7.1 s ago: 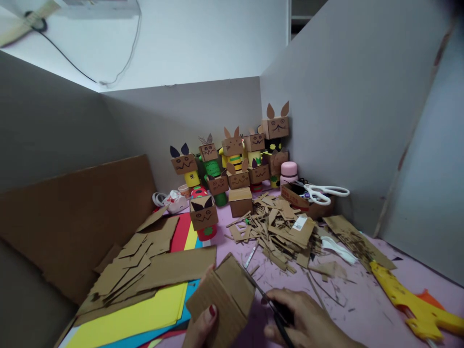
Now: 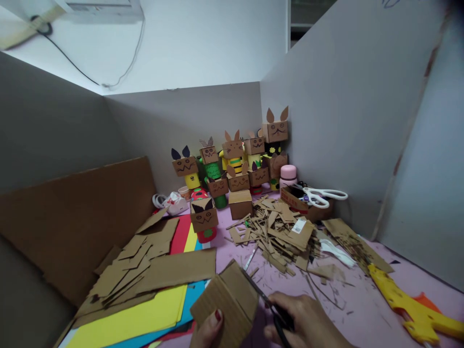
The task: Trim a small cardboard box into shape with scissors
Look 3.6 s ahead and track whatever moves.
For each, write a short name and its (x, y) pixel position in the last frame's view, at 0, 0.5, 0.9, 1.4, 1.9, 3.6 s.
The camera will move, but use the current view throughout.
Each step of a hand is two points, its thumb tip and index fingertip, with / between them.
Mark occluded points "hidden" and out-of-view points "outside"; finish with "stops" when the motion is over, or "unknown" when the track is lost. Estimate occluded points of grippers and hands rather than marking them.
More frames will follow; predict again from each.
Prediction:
small brown cardboard box: hidden hidden (218, 299) (224, 303) (232, 314) hidden
black-handled scissors: (270, 304) (273, 306) (273, 297) (274, 292) (272, 293) (272, 296)
right hand: (272, 336)/(272, 328) (267, 334)/(280, 333) (267, 325)/(268, 314) (267, 317)/(265, 304) (279, 325)/(272, 307) (280, 325)/(278, 310)

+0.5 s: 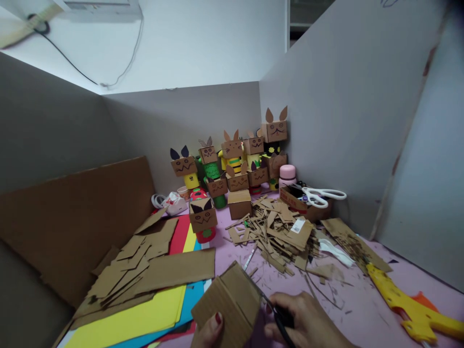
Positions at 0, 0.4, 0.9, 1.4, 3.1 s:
small brown cardboard box: hidden (217, 300) (223, 304) (231, 314) hidden
black-handled scissors: (272, 306) (271, 297) (273, 292) (271, 293) (271, 296)
right hand: (266, 334)/(279, 333) (266, 325)/(267, 314) (266, 318)/(264, 304) (278, 325)/(271, 307) (279, 325)/(276, 310)

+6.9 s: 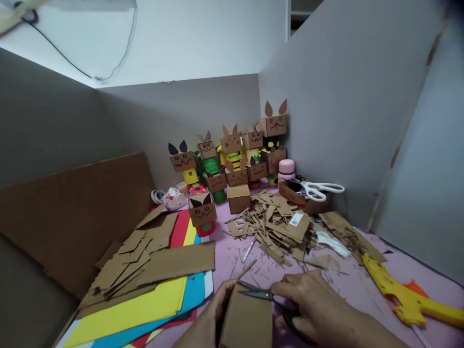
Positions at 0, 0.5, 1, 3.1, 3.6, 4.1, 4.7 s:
small brown cardboard box: (247, 318) (250, 318) (252, 321) hidden hidden (262, 325) (234, 295)
black-handled scissors: (270, 295) (270, 294) (269, 297) (271, 304) (271, 303) (270, 299) (278, 266)
right hand: (286, 318)/(285, 312) (288, 315)/(278, 305) (293, 317)/(281, 310) (306, 330)/(282, 314) (304, 326)/(283, 315) (295, 316)/(279, 315) (279, 278)/(271, 265)

